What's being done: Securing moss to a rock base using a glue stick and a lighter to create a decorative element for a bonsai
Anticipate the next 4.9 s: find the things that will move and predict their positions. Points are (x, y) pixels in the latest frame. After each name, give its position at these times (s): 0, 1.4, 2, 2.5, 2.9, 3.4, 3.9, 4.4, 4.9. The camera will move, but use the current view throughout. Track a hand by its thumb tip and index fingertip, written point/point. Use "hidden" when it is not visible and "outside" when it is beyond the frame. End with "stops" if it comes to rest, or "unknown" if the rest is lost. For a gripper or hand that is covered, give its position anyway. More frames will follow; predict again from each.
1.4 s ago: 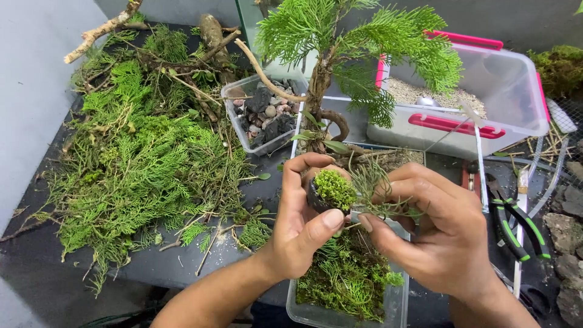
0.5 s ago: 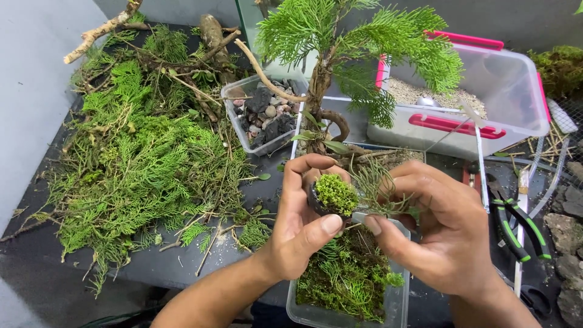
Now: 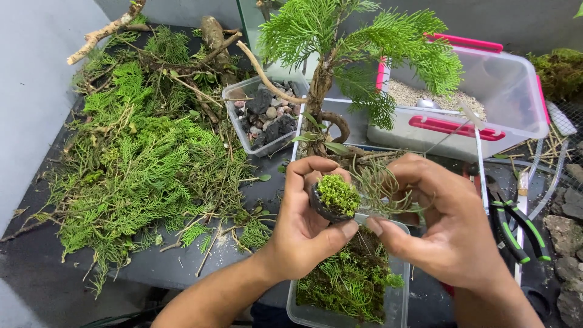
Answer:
moss-topped dark rock with twig: (333, 199) (338, 192) (345, 185) (335, 180) (329, 176) (334, 179) stops
left hand: (351, 226)/(332, 169) (356, 222)/(330, 173) (353, 208)/(330, 169) (344, 205)/(316, 166) (336, 201)/(310, 165) (338, 201)/(313, 165) (341, 201)/(318, 166) stops
right hand: (371, 217)/(376, 186) (384, 216)/(389, 198) (380, 214)/(381, 199) (394, 246)/(418, 250) (344, 268)/(347, 251) (320, 255)/(320, 246) (336, 273)/(349, 264) (336, 285)/(338, 280) (358, 259)/(363, 262)

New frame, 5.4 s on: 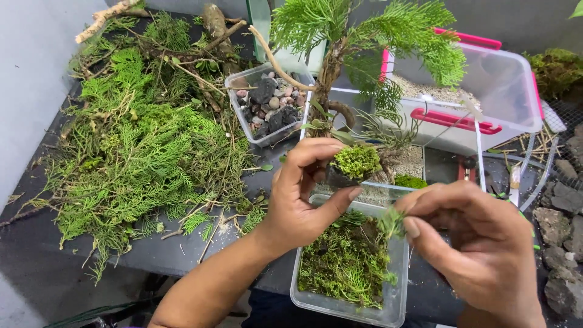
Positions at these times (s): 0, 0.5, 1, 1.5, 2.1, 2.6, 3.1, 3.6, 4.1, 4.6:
moss-topped dark rock with twig: (353, 167) (356, 169) (351, 165) (359, 160) (365, 166) (367, 167) (370, 168) (367, 180) stops
small green moss sprig: (392, 223) (394, 188) (387, 192) (381, 184) (375, 191) (362, 201) (385, 209) (380, 177) (377, 176) (375, 173)
left hand: (356, 193)/(336, 151) (355, 197)/(327, 157) (345, 190)/(321, 174) (344, 203)/(340, 177) (346, 194)/(345, 184) (344, 192)/(343, 187) (357, 201)/(351, 184) (362, 202)/(344, 180) (364, 205)/(349, 175) (364, 204)/(355, 176)
right hand: (407, 226)/(413, 214) (404, 187)/(417, 192) (397, 198)/(408, 198) (385, 201)/(396, 195) (378, 205)/(386, 200) (375, 196)/(370, 186) (400, 209)/(395, 199) (389, 180)/(387, 175) (381, 178)/(397, 178) (382, 173)/(406, 181)

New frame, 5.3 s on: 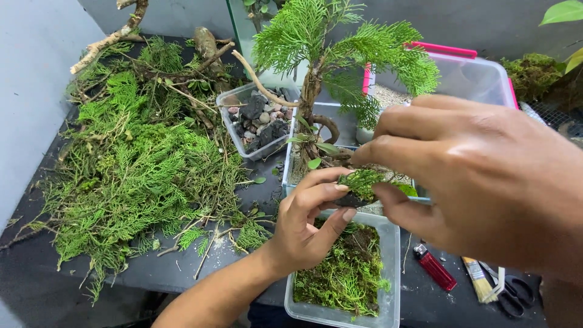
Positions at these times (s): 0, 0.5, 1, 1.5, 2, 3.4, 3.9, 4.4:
moss-topped dark rock with twig: (354, 193) (352, 194) (353, 193) (354, 189) (372, 252) (375, 250) (374, 248) (371, 268)
small green moss sprig: (362, 179) (362, 178) (357, 179) (461, 148) (387, 215) (373, 214) (370, 210) (375, 229)
translucent glue stick: (447, 115) (447, 115) (447, 115) (447, 115) (447, 115) (447, 116) (457, 108) (379, 197)
left hand: (348, 214)/(341, 189) (346, 212)/(339, 188) (348, 213)/(339, 188) (345, 212)/(322, 182) (353, 261)/(346, 209) (356, 263)/(347, 219) (353, 260)/(350, 217) (348, 276)/(343, 225)
right hand: (374, 188)/(357, 164) (355, 198)/(360, 169) (357, 183)/(372, 178) (472, 161)/(481, 137) (400, 223)/(384, 206) (444, 126)/(457, 123) (460, 120)/(463, 116) (375, 212)/(367, 206)

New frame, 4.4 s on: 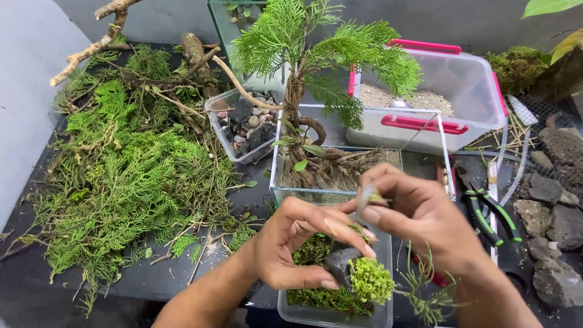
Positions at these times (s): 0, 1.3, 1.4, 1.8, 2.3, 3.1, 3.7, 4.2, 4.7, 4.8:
moss-topped dark rock with twig: (357, 273) (362, 270) (361, 270) (351, 267) (341, 277) (335, 289) (334, 286) stops
small green moss sprig: (361, 233) (362, 233) (361, 233) (356, 229) (349, 242) (349, 254) (349, 253) stops
translucent glue stick: (364, 200) (357, 209) (356, 208) (367, 202) (370, 217) (365, 220) (370, 222) (365, 220) stops
red lighter: (432, 274) (432, 274) (432, 274) (432, 274) (428, 256) (394, 218) (391, 223) (382, 225) stops
left hand: (336, 282)/(328, 232) (339, 285)/(333, 229) (337, 283)/(334, 229) (328, 278)/(325, 222) (316, 286)/(324, 229) (310, 295)/(321, 240) stops
right hand: (363, 215)/(356, 209) (442, 154)/(447, 153) (504, 126)/(510, 129) (482, 177)/(488, 181) (413, 269)/(434, 259) (382, 199)/(379, 236) (380, 204)/(375, 244) stops

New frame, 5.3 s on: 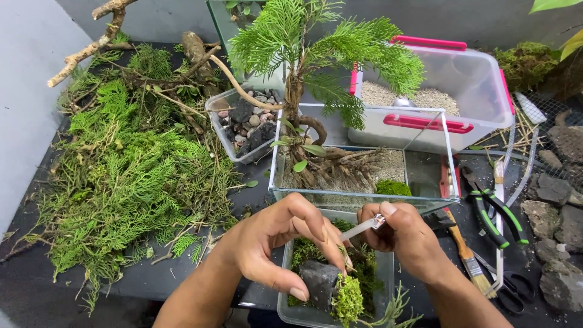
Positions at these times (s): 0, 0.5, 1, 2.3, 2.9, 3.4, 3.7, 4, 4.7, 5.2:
moss-topped dark rock with twig: (330, 290) (331, 291) (331, 291) (335, 296) (341, 285) (358, 287) (357, 287) (356, 287) (357, 285) (356, 281)
small green moss sprig: (345, 254) (346, 257) (347, 257) (350, 260) (351, 247) (361, 248) stops
translucent glue stick: (357, 230) (358, 231) (358, 231) (360, 232) (402, 225) (393, 256) (390, 256) (391, 251) (388, 249) (391, 254)
red lighter: (383, 229) (384, 229) (384, 229) hidden hidden (432, 263) stops
left hand: (305, 295)/(318, 236) (305, 295)/(323, 237) (304, 295)/(322, 238) (310, 301)/(326, 241) (319, 295)/(323, 241) (338, 298)/(339, 258) (337, 296)/(339, 256) (337, 299)/(339, 256) (338, 297)/(339, 255) (338, 290)/(339, 249)
right hand: (380, 204)/(376, 246) (382, 204)/(375, 242) (383, 202)/(375, 244) (402, 249)/(390, 235) (393, 238)/(393, 229) (404, 263)/(397, 250) (402, 262)/(396, 249) (403, 259)/(397, 243) (399, 259)/(395, 241) (400, 259)/(396, 247)

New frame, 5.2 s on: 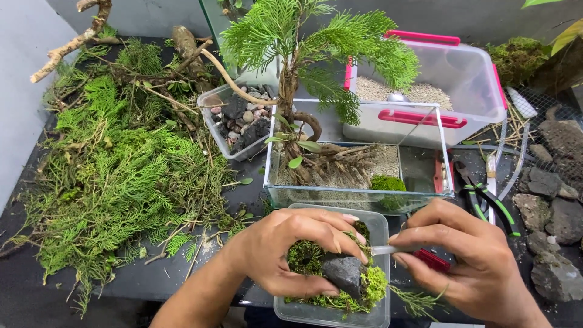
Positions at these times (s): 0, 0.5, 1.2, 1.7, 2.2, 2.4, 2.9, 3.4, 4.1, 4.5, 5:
moss-topped dark rock with twig: (352, 277) (352, 276) (353, 276) (355, 271) (354, 276) (356, 277) (354, 285) (354, 284) (341, 291) (338, 292) (331, 291)
small green moss sprig: (358, 242) (358, 241) (358, 241) (360, 238) (361, 245) (363, 245) (362, 249) (363, 248) (356, 249) (356, 256) (356, 258)
translucent glue stick: (386, 250) (387, 251) (384, 243) (389, 247) (397, 222) (488, 167) (440, 103) (431, 110) stops
left hand: (334, 287)/(334, 245) (335, 287)/(337, 248) (337, 290)/(339, 248) (338, 285)/(344, 240) (339, 289)/(340, 244) (339, 289)/(342, 246) (337, 297)/(339, 253) (336, 293)/(336, 251) (315, 297)/(316, 241) (309, 293)/(318, 240) (302, 291)/(317, 235)
right hand: (395, 255)/(391, 242) (397, 255)/(391, 246) (393, 248)/(391, 236) (402, 250)/(395, 243) (403, 232)/(406, 220) (491, 189)/(500, 173) (441, 103)/(445, 106) (428, 108)/(439, 106) (369, 253)/(352, 240) (360, 254)/(350, 246) (364, 248)/(360, 243)

